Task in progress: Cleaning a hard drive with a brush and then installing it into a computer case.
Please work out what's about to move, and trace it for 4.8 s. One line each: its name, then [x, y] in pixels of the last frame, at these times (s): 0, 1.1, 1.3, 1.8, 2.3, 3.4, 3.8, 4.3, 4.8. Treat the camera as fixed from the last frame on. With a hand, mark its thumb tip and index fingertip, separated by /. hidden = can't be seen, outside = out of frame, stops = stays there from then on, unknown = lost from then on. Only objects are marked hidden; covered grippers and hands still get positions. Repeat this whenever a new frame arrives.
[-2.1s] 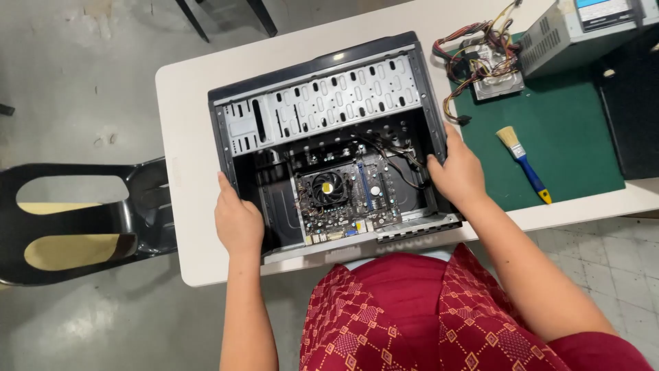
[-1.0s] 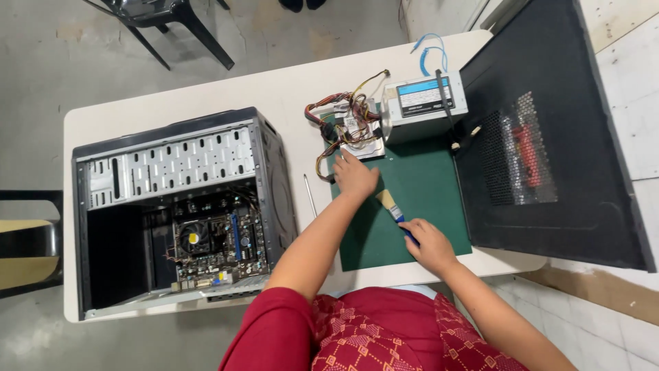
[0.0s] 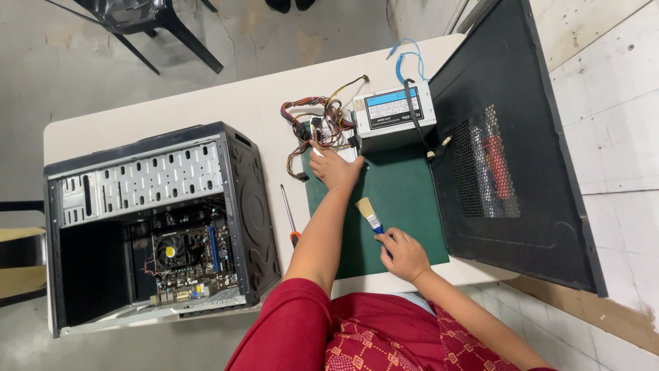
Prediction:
blue and yellow paintbrush: [380, 232] [377, 229] [378, 228] [379, 228] [390, 234] [363, 268] [373, 250] [390, 213] [389, 212]
hard drive: [334, 141] [331, 184] [333, 196] [330, 208] [334, 230] [342, 235] [351, 224] [351, 228] [350, 241]
left hand: [361, 161]/[311, 143] [356, 197]/[311, 178] [355, 216]/[314, 194] [328, 229]/[322, 210] [321, 248]/[329, 230] [336, 257]/[335, 229] [357, 260]/[339, 219] [351, 258]/[335, 223] [331, 191]/[320, 185]
right hand: [382, 247]/[378, 237] [381, 242]/[376, 232] [380, 242]/[376, 232] [385, 239]/[380, 229] [392, 249]/[388, 226] [374, 258]/[368, 262] [389, 235]/[382, 238] [388, 234]/[390, 223] [389, 237]/[387, 225]

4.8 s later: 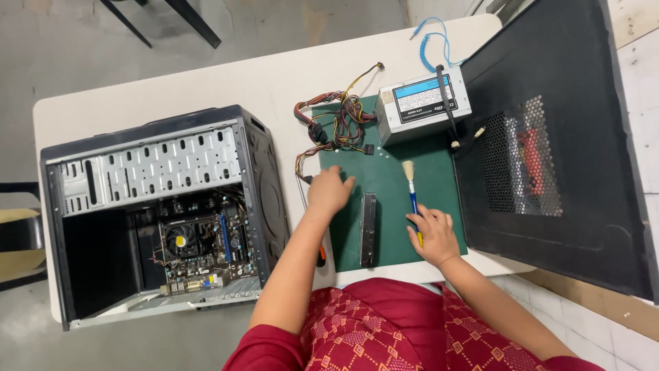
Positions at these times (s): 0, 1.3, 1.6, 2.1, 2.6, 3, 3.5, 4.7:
blue and yellow paintbrush: [414, 203] [403, 233] [408, 218] [407, 225] [401, 213] stops
hard drive: [368, 230] [372, 214] [371, 217] [368, 216] [355, 214] stops
left hand: [353, 179]/[339, 171] [372, 252]/[362, 216] [368, 245]/[362, 221] [355, 230]/[359, 219] [346, 220]/[334, 209] [344, 221]/[335, 209] [351, 228]/[334, 211] [352, 229]/[335, 213]
right hand: [408, 227]/[407, 215] [375, 234]/[377, 230] [380, 222]/[379, 216] [378, 236]/[375, 228] [379, 208]/[376, 202] [380, 205]/[375, 197] [373, 208]/[368, 198] [379, 210]/[377, 209]

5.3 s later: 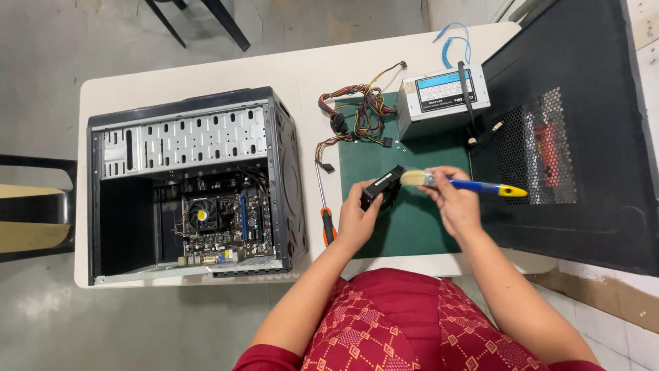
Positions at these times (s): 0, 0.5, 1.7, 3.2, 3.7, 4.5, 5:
blue and yellow paintbrush: [462, 184] [418, 233] [465, 194] [469, 195] [461, 214] [464, 223] [471, 222]
hard drive: [382, 189] [392, 193] [393, 195] [404, 220] stops
left hand: [378, 195]/[374, 185] [380, 207]/[384, 189] [381, 207]/[374, 203] [398, 226]/[393, 215] [398, 229]/[393, 221] stops
right hand: [438, 171]/[435, 169] [382, 224]/[381, 216] [431, 190]/[429, 183] [441, 205]/[447, 199] [420, 217]/[429, 212] [431, 215]/[437, 213] [441, 217]/[443, 215]

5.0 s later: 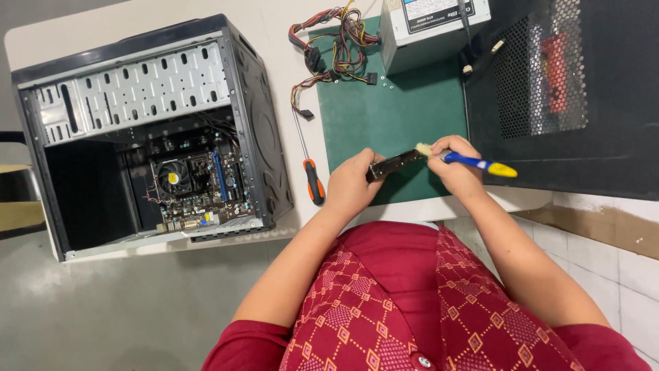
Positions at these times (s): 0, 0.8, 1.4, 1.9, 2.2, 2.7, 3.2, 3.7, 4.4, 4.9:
blue and yellow paintbrush: [464, 160] [468, 148] [472, 157] [454, 173] [472, 153] [453, 176] [451, 188] [451, 184] [458, 149] [464, 144]
right hand: [432, 157]/[435, 155] [429, 152]/[428, 150] [430, 157]/[429, 152] [399, 170]/[397, 168] [432, 148]/[433, 147] [403, 171]/[406, 165] [394, 179]/[396, 172] [399, 172]/[404, 169] [401, 165]/[405, 172] [422, 149]/[425, 158]

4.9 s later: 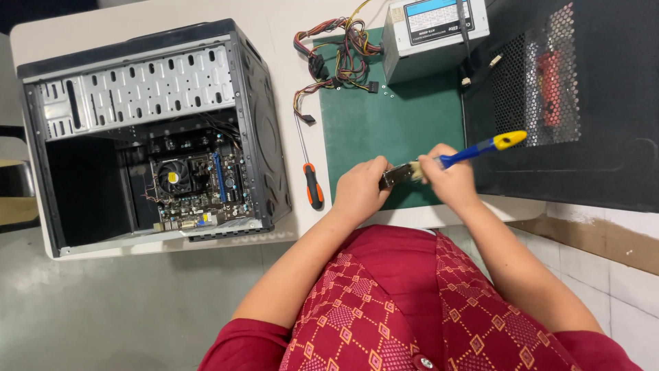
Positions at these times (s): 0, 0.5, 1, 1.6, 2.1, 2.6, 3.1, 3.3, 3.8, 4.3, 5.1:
blue and yellow paintbrush: [463, 155] [473, 153] [458, 162] [453, 173] [452, 169] [459, 154] [454, 165] [458, 157] [460, 162] [437, 190] [433, 196]
hard drive: [399, 174] [402, 174] [392, 178] [389, 179] [394, 177] [397, 174] [390, 179] [394, 175] [392, 162] [389, 157] [385, 152]
left hand: [388, 184]/[386, 175] [388, 183]/[383, 176] [387, 185]/[383, 175] [383, 185]/[380, 176] [385, 184]/[380, 178] [384, 185]/[379, 177] [384, 184]/[379, 178] [384, 185]/[378, 177] [390, 173]/[376, 165] [393, 162]/[376, 159] [385, 151]/[373, 152]
right hand: [422, 158]/[425, 167] [441, 153]/[440, 158] [413, 160]/[412, 164] [401, 174]/[399, 174] [407, 167]/[405, 168] [428, 158]/[427, 160] [404, 165]/[403, 166] [420, 157]/[419, 158] [420, 162]/[419, 159] [399, 171]/[391, 165] [389, 177]/[384, 172]

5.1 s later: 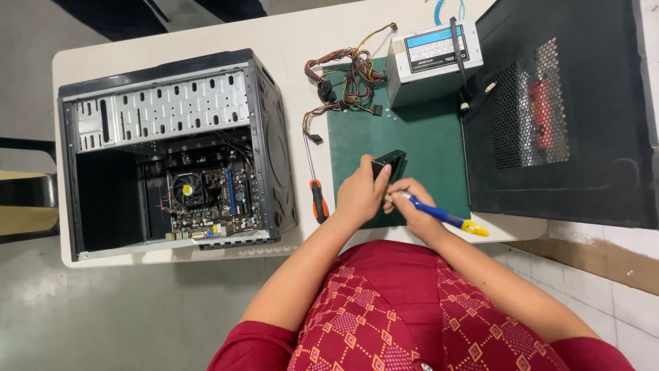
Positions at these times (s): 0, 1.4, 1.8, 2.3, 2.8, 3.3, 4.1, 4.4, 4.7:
blue and yellow paintbrush: [435, 212] [448, 189] [436, 201] [436, 193] [434, 200] [449, 177] [434, 204] [452, 190] [450, 195]
left hand: [387, 167]/[376, 169] [397, 176]/[383, 173] [389, 171]/[377, 170] [387, 167]/[375, 165] [386, 165]/[373, 162] [394, 172]/[380, 170] [397, 171]/[385, 166] stops
right hand: [392, 193]/[387, 189] [417, 172]/[416, 168] [399, 180]/[401, 171] [402, 172]/[403, 165] [397, 190]/[396, 185] [417, 161]/[414, 157] [393, 198]/[392, 192] [417, 171]/[415, 165] [410, 177]/[409, 173]

